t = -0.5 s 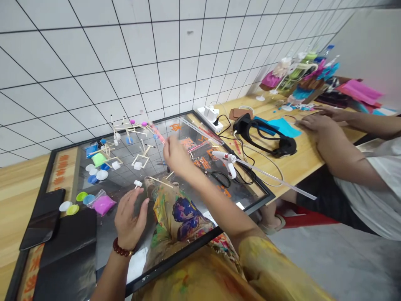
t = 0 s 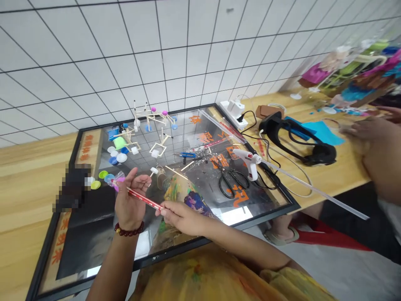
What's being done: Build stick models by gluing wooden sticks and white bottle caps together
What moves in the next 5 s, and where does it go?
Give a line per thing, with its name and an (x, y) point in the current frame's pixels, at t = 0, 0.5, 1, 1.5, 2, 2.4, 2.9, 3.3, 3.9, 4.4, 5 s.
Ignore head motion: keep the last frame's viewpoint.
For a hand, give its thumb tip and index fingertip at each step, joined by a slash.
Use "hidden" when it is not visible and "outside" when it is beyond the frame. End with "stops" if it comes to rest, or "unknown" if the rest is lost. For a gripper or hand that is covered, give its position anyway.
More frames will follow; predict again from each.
long wooden chopstick: (144, 199) (146, 215) (145, 214) (147, 213) (156, 201) (164, 180) (152, 191) (125, 189) (158, 192) (167, 190) (168, 193)
long wooden chopstick: (143, 201) (145, 215) (145, 215) (145, 214) (155, 203) (163, 181) (152, 193) (125, 191) (158, 196) (166, 192) (169, 195)
red and clear chopstick wrapper: (144, 200) (145, 215) (145, 214) (146, 213) (156, 202) (171, 191) (163, 198) (179, 192) hidden hidden hidden
red and clear chopstick wrapper: (216, 143) (215, 141) (215, 124) (210, 129) stops
left hand: (120, 180)/(137, 171) (126, 178)/(139, 173) (128, 178)/(140, 173) (131, 176)/(141, 172) (131, 169)/(148, 167) (166, 174)/(179, 176) (135, 171)/(152, 167) (78, 180)/(91, 168) (130, 168)/(143, 165) (154, 170)/(160, 166) (161, 172)/(163, 168)
right hand: (160, 211)/(158, 218) (208, 145)/(204, 143) (216, 122)/(220, 116) (190, 192)/(190, 195) (160, 213)/(161, 217) (170, 193)/(174, 203) (166, 201)/(169, 212) (200, 194)/(200, 204) (191, 150)/(192, 142) (162, 193)/(169, 195) (164, 191)/(170, 197)

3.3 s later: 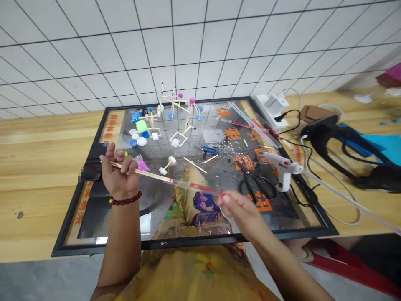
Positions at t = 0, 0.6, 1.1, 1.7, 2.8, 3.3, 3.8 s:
medium wooden stick: (195, 165) (195, 165) (195, 165) (195, 165) (193, 164) (193, 166) (190, 157)
long wooden chopstick: (142, 172) (174, 182) (181, 181) (182, 183) (170, 186) (172, 195) (184, 195)
long wooden chopstick: (142, 174) (174, 185) (182, 183) (184, 187) (176, 195) stops
left hand: (100, 155)/(113, 146) (150, 152)/(163, 151) (174, 158)/(180, 156) (180, 162)/(182, 158) (165, 158)/(165, 156) (176, 162)/(177, 159) (192, 170)/(190, 162)
right hand: (221, 193)/(218, 203) (216, 144)/(218, 135) (179, 184)/(184, 187) (181, 182)/(186, 188) (194, 173)/(196, 175) (204, 170)/(204, 171) (201, 167)/(196, 162)

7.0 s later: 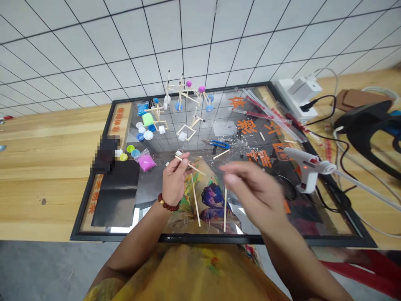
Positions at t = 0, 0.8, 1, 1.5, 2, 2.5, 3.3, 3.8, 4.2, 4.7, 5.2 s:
medium wooden stick: (190, 166) (192, 177) (192, 174) (180, 173) stops
long wooden chopstick: (226, 201) (226, 201) (230, 198) (217, 183) (186, 157) (182, 163) (194, 163) (235, 61) (218, 66) (211, 69) (195, 78)
black scissors: (276, 182) (276, 182) (276, 182) (276, 182) (264, 182) (248, 192) stops
left hand: (188, 160)/(188, 155) (199, 169)/(191, 153) (194, 175)/(192, 156) (214, 183)/(216, 186) (187, 161)/(189, 157) (188, 169)/(186, 161) (192, 171)/(198, 163) (202, 182)/(207, 180) stops
right hand: (222, 177)/(216, 168) (222, 184)/(231, 190) (229, 185)/(231, 192) (215, 176)/(216, 183) (264, 191)/(270, 182) (259, 201)/(253, 191) (219, 147)/(209, 146) (224, 80)/(222, 79) (214, 84)/(213, 82) (212, 96)/(209, 93) (211, 97)/(206, 95)

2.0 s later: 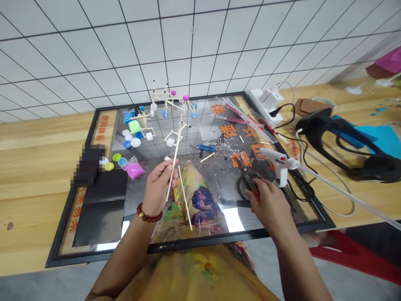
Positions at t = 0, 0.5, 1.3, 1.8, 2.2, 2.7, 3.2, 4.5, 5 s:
long wooden chopstick: (174, 162) (170, 168) (181, 167) (213, 74) (199, 78) (193, 80) (180, 88) (196, 76) (194, 81)
black scissors: (247, 181) (234, 191) stops
left hand: (175, 165)/(178, 162) (177, 174)/(174, 165) (181, 175)/(186, 167) (192, 185)/(196, 183) stops
right hand: (247, 188)/(252, 180) (244, 198)/(238, 189) (204, 150)/(195, 150) (205, 89)/(203, 89) (197, 93)/(196, 91) (196, 103)/(193, 101) (195, 105)/(191, 102) (195, 94)/(195, 92) (194, 99)/(194, 97)

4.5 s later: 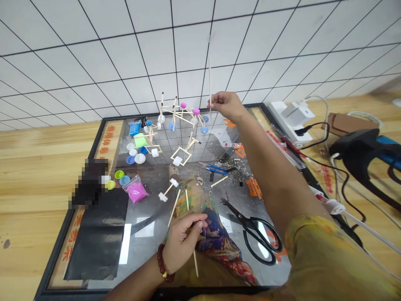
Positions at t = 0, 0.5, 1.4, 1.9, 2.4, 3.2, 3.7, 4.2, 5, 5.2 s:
long wooden chopstick: (211, 90) (208, 95) (195, 98) (191, 104) (185, 126) (170, 189) (160, 189) (154, 189) (177, 206) (180, 203)
black scissors: (251, 227) (251, 227) (251, 227) (251, 227) (251, 227) (251, 227) (251, 227) (251, 227) (251, 224) (243, 218)
blue utility knife: (217, 170) (217, 170) (217, 170) (217, 170) (217, 170) (213, 167) hidden hidden (262, 191) (262, 191)
left hand: (201, 222)/(208, 218) (201, 222)/(207, 217) (200, 221)/(207, 217) (200, 220)/(207, 217) (175, 233)/(187, 233) (168, 206)/(174, 199) (166, 188)/(169, 185) (160, 191)/(164, 190) (185, 207)/(189, 203) (186, 210)/(191, 204)
right hand: (208, 107)/(208, 104) (206, 112)/(206, 110) (202, 114)/(199, 112) (204, 113)/(199, 110) (209, 141)/(204, 139) (215, 169)/(216, 165) (233, 191)/(234, 191) (226, 187)/(219, 180) (262, 236)/(264, 236) (245, 230)/(249, 224)

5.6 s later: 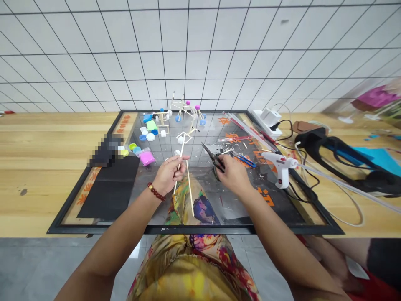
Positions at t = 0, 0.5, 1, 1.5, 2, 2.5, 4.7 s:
long wooden chopstick: (180, 159) (180, 158) (174, 159) (172, 158) (167, 160) (165, 160) (169, 161)
black scissors: (216, 161) (225, 167) (210, 158) (221, 158) (198, 154) (200, 151) (325, 213)
left hand: (186, 158)/(189, 158) (185, 157)/(188, 157) (178, 154)/(182, 153) (173, 153)/(179, 152) (168, 152)/(172, 150) (167, 153)/(169, 151) (170, 154)/(174, 152)
right hand: (216, 167)/(215, 161) (219, 169)/(223, 169) (198, 166)/(204, 161) (209, 164)/(213, 159) (198, 160)/(198, 157) (204, 157)/(203, 157) (309, 220)/(321, 216)

